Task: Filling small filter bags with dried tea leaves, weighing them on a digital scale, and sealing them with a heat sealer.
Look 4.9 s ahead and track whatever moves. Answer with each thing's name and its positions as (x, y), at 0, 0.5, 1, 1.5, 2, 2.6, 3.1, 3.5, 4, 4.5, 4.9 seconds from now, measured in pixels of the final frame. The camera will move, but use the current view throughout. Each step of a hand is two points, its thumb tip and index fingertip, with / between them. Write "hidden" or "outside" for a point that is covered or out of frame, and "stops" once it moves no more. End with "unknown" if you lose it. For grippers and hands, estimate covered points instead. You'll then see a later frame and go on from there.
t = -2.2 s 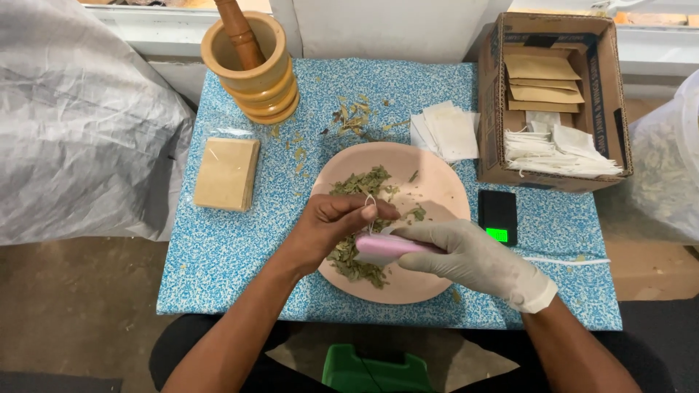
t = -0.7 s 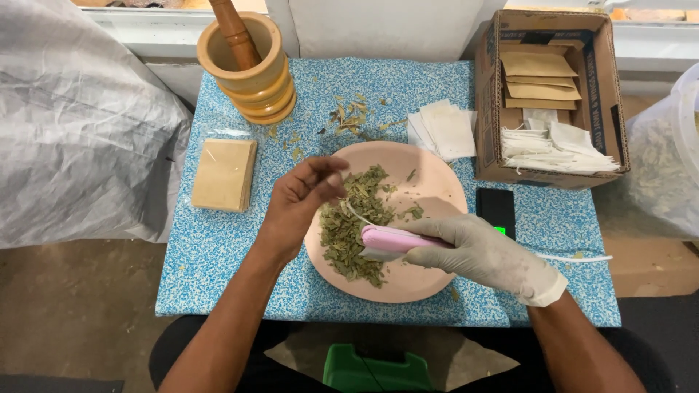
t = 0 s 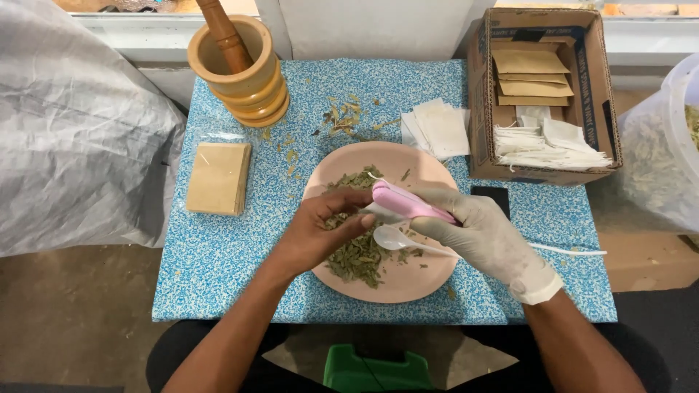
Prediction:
pink heat sealer: (424, 211) (415, 210) (412, 212) (407, 212) (407, 208) (414, 216) (472, 215) (547, 223) (547, 226) (552, 229) (559, 235)
white filter tea bag: (381, 213) (384, 222) (385, 225) (390, 226) (388, 224) (387, 229) (368, 193) (359, 187) (357, 190) (386, 221) (386, 224)
left hand: (372, 218)/(379, 194) (380, 220)/(380, 210) (380, 216)/(376, 215) (379, 214)/(374, 209) (378, 216)/(377, 216) (379, 221)/(379, 216) (358, 202)/(360, 202) (349, 196)/(341, 206) (347, 201)/(345, 203) (369, 233)/(375, 217) (371, 239)/(375, 228)
right hand: (402, 223)/(396, 191) (394, 218)/(392, 189) (390, 220)/(388, 185) (412, 222)/(396, 206) (410, 221)/(400, 199) (385, 222)/(383, 185) (459, 229)/(459, 185) (533, 235)/(550, 204) (533, 235)/(563, 212) (471, 233)/(469, 186) (371, 233)/(354, 184)

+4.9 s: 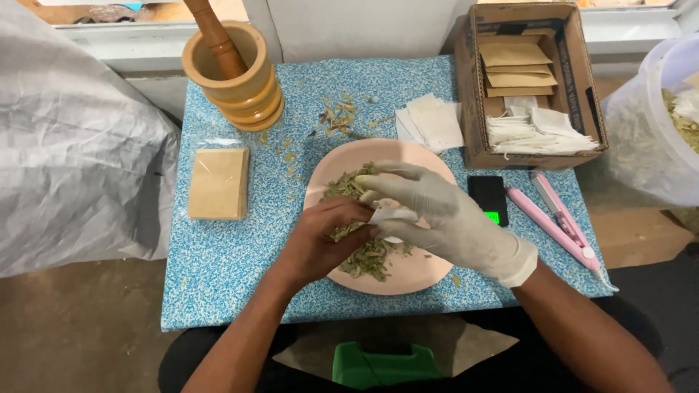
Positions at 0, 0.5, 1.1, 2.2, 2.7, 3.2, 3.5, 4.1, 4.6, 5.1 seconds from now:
white filter tea bag: (390, 217) (388, 215) (557, 76) (545, 119) stops
white filter tea bag: (436, 122) (436, 122) (436, 122) (436, 122) (436, 122) (436, 122) (422, 112) (417, 126) (350, 232) (374, 210)
left hand: (376, 234)/(379, 223) (377, 223)/(380, 216) (363, 208)/(371, 198) (342, 189)/(349, 183) (339, 198)/(351, 188) (342, 203)/(346, 190) (340, 204)/(343, 190) (333, 191)/(337, 169) (364, 221)/(362, 189) (364, 203)/(370, 182)
right hand: (378, 227)/(358, 180) (392, 216)/(380, 194) (564, 75)/(558, 68) (440, 171)/(431, 164) (441, 146)/(434, 140) (436, 130)/(435, 120) (439, 120)/(435, 124) (424, 118)/(425, 115) (375, 214)/(381, 211) (414, 189)/(404, 177)

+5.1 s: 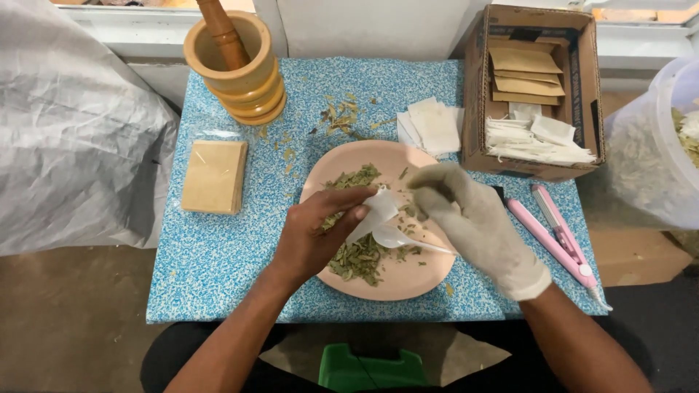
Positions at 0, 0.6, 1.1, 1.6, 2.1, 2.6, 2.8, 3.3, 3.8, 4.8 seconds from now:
white filter tea bag: (372, 214) (383, 214) (374, 220) (345, 206) (334, 198) (329, 201) (325, 200) (333, 205) (357, 221) (366, 229)
white plastic spoon: (406, 241) (406, 241) (406, 241) (406, 241) (404, 240) (402, 155) (389, 176) (411, 199) (431, 204) (400, 204)
left hand: (364, 205)/(371, 184) (368, 210)/(374, 190) (381, 235)/(388, 195) (353, 215)/(355, 171) (348, 209)/(340, 161) (345, 212)/(336, 161) (342, 213)/(332, 161) (347, 220)/(340, 168) (361, 242)/(365, 190) (373, 242)/(371, 192)
right hand: (415, 194)/(406, 181) (387, 221)/(384, 205) (381, 226)/(367, 209) (429, 216)/(432, 208) (423, 251)/(427, 242) (420, 160)/(411, 152) (397, 180)/(390, 168) (422, 203)/(417, 195) (450, 203)/(443, 203) (472, 206)/(432, 200)

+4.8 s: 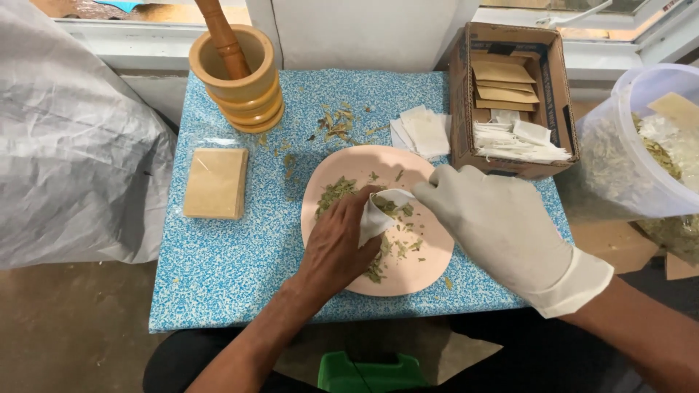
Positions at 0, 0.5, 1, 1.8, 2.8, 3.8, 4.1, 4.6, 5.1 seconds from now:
white filter tea bag: (374, 221) (370, 216) (336, 190) (356, 205) (376, 222) (358, 204) (357, 204) (366, 208) (383, 204)
white plastic spoon: (405, 195) (404, 189) (421, 200) (419, 201) (404, 203) (415, 220) (412, 229) (405, 239) (405, 239)
left hand: (375, 238)/(373, 189) (374, 233)/(367, 185) (351, 202)/(337, 152) (360, 222)/(360, 169) (378, 240)/(379, 194) (365, 216)/(364, 170) (367, 215)/(364, 170) (370, 218)/(371, 170) (391, 224)/(380, 167)
right hand: (469, 196)/(434, 192) (446, 206)/(417, 180) (438, 201)/(436, 204) (431, 203)/(423, 197) (427, 192)/(430, 198) (429, 224)/(426, 224) (425, 232)/(422, 231) (402, 246)/(410, 228) (396, 205)/(397, 195)

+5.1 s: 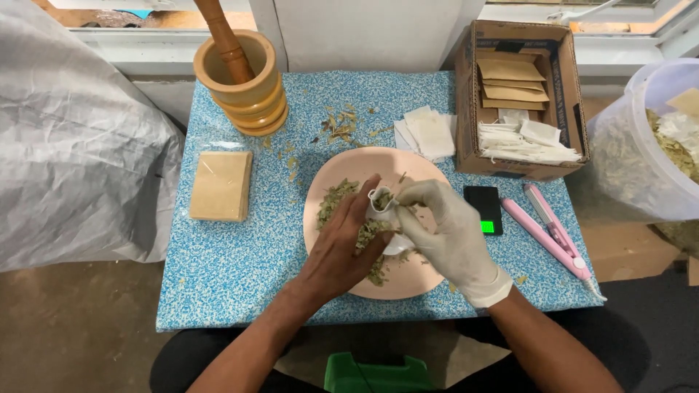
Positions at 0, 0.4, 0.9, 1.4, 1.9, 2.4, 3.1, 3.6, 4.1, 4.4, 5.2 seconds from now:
white filter tea bag: (381, 209) (383, 210) (386, 214) (386, 206) (385, 208) (385, 202) (387, 204) (401, 214) (391, 206) (431, 192) (495, 193)
left hand: (389, 228)/(377, 172) (364, 218)/(374, 198) (370, 214)/(370, 211) (366, 208)/(368, 202) (365, 204)/(370, 197) (362, 202)/(365, 195) (368, 207)/(370, 200) (377, 215)/(384, 197) (374, 213)/(378, 206) (374, 216)/(374, 183) (339, 191)/(343, 164)
right hand: (395, 210)/(395, 200) (399, 211)/(400, 203) (407, 206)/(407, 195) (397, 212)/(400, 197) (395, 217)/(400, 203) (405, 204)/(407, 192) (395, 216)/(394, 203) (397, 218)/(404, 206) (404, 220)/(405, 200) (446, 194)/(436, 178) (504, 197)/(506, 181)

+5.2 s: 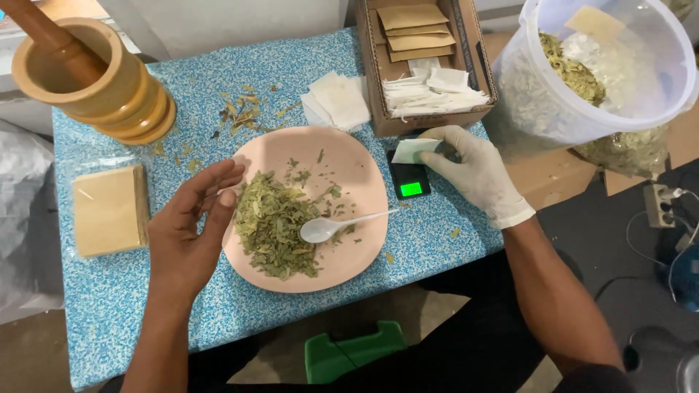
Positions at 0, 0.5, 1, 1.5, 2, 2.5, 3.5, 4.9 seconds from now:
white filter tea bag: (413, 152) (414, 152) (414, 152) (407, 153) (297, 206) (250, 209) (287, 236) (221, 213)
left hand: (228, 193)/(227, 160) (234, 194)/(236, 164) (237, 196)/(240, 166) (248, 205)/(255, 173) (312, 225)/(269, 163) (278, 218)/(233, 154) (292, 253)/(266, 171) (244, 223)/(215, 168)
right hand: (422, 154)/(421, 137) (420, 151)/(419, 135) (418, 153)/(418, 138) (413, 151)/(415, 141) (292, 215)/(299, 198) (342, 210)/(343, 191) (288, 239)/(295, 235) (354, 209)/(336, 206)

